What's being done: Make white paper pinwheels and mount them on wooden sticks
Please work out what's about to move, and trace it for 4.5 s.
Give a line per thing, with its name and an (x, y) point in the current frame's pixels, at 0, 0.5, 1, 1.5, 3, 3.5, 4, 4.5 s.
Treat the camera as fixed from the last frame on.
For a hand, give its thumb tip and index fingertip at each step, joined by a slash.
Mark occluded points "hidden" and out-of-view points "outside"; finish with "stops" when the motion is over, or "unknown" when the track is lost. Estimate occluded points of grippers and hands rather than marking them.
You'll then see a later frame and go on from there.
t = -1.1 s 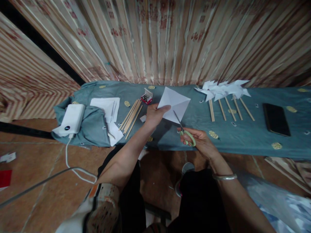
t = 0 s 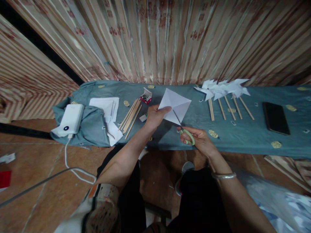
white paper square: (174, 107) (167, 103) (183, 128) (185, 124) (159, 110) (147, 100) (157, 104) (158, 104)
green-handled scissors: (183, 131) (188, 133) (202, 122) (206, 119) (176, 114) (165, 134) stops
left hand: (172, 108)/(170, 109) (167, 105)/(164, 104) (181, 128)/(177, 128) (178, 117)/(178, 117) (160, 114)/(158, 112) (148, 104)/(147, 104) (157, 107)/(155, 108) (158, 109)/(156, 109)
right hand: (181, 135)/(177, 130) (187, 138)/(180, 134) (193, 130)/(195, 120) (193, 123)/(198, 117) (164, 117)/(170, 114) (159, 140)/(158, 133) (161, 139)/(158, 136) (161, 139)/(158, 136)

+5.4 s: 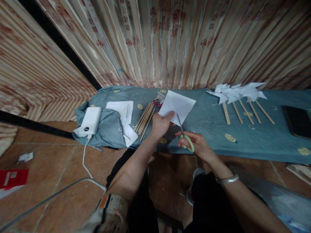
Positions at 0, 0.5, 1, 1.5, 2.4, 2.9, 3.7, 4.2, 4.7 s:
white paper square: (176, 107) (178, 108) (178, 108) (179, 109) (177, 110) (178, 109) (186, 124) (190, 129) (195, 115)
green-handled scissors: (184, 135) (184, 135) (184, 135) (184, 135) (185, 135) (185, 139) (214, 125) (212, 125) (218, 119)
left hand: (176, 111)/(173, 112) (176, 112)/(175, 113) (176, 113)/(175, 113) (177, 113)/(176, 114) (177, 113)/(176, 113) (176, 114)/(174, 114) (182, 127)/(182, 124) (187, 130)/(186, 130) (197, 119)/(196, 123)
right hand: (179, 140)/(176, 138) (179, 140)/(176, 137) (179, 140)/(177, 137) (179, 140)/(177, 137) (177, 140)/(177, 137) (179, 143)/(178, 142) (209, 124)/(203, 125) (199, 130)/(202, 125) (204, 120)/(208, 118)

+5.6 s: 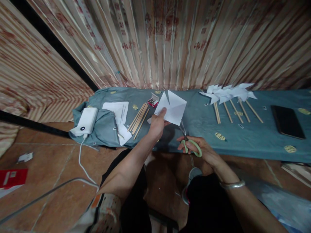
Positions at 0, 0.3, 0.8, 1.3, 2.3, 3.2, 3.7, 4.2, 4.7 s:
white paper square: (171, 107) (174, 109) (178, 110) (179, 111) (176, 110) (180, 113) (180, 113) (179, 113) (170, 109)
left hand: (167, 107)/(167, 108) (170, 108)/(170, 109) (174, 109)/(174, 113) (174, 110)/(174, 113) (173, 109)/(173, 111) (176, 113)/(176, 115) (176, 113)/(176, 115) (176, 113)/(176, 115) (166, 110)/(166, 109)

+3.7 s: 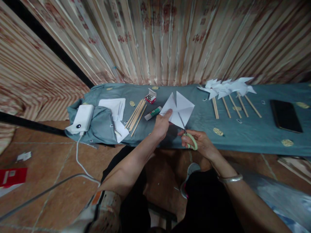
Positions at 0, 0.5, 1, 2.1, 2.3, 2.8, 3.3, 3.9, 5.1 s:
white paper square: (177, 109) (177, 109) (167, 105) (182, 113) (178, 112) (173, 110) (163, 107) (167, 108) (170, 108)
green-handled scissors: (186, 134) (186, 134) (184, 137) (203, 115) (198, 116) (187, 122) (178, 137) stops
left hand: (173, 109)/(174, 111) (173, 108)/(173, 111) (163, 105)/(163, 104) (189, 123)/(184, 116) (183, 120)/(179, 115) (175, 116)/(171, 111) (168, 111)/(164, 104) (169, 113)/(166, 109) (172, 112)/(168, 108)
right hand: (181, 138)/(179, 137) (180, 137)/(179, 137) (181, 142)/(178, 143) (191, 115)/(195, 114) (186, 116)/(191, 113) (178, 123)/(182, 123) (173, 141)/(169, 139) (170, 144)/(168, 142) (171, 144)/(170, 142)

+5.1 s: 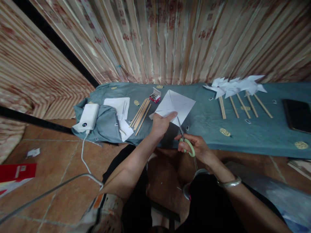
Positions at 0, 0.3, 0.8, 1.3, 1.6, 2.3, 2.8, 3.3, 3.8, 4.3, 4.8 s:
white paper square: (175, 107) (176, 107) (176, 107) (175, 107) (175, 107) (179, 110) (181, 110) stops
left hand: (178, 112)/(174, 107) (179, 112)/(174, 106) (178, 112)/(173, 105) (178, 112)/(173, 106) (178, 115)/(175, 112) (180, 118)/(178, 114) (181, 119)/(179, 116) (183, 119)/(180, 116) stops

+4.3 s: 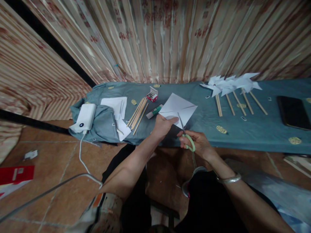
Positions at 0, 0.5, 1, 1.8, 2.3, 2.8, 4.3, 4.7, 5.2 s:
white paper square: (178, 110) (177, 110) (171, 106) (176, 117) stops
green-handled scissors: (185, 134) (185, 134) (196, 135) (208, 118) (203, 115) (202, 117) hidden hidden hidden
green and white glue stick: (155, 111) (155, 111) (155, 111) (155, 111) (155, 111) (156, 107) (189, 106) (190, 105) (184, 106)
left hand: (180, 119)/(177, 113) (180, 118)/(177, 113) (175, 113)/(171, 109) (174, 121)/(167, 105) (166, 121)/(168, 110) (159, 118)/(162, 108) (158, 113)/(162, 108) (174, 126)/(178, 119) (171, 118)/(175, 116)
right hand: (178, 139)/(178, 139) (178, 139)/(178, 138) (189, 141)/(192, 137) (207, 122)/(215, 119) (202, 119)/(209, 117) (201, 118)/(208, 119) (189, 108)/(190, 110) (186, 108)/(189, 111) (180, 108)/(184, 110)

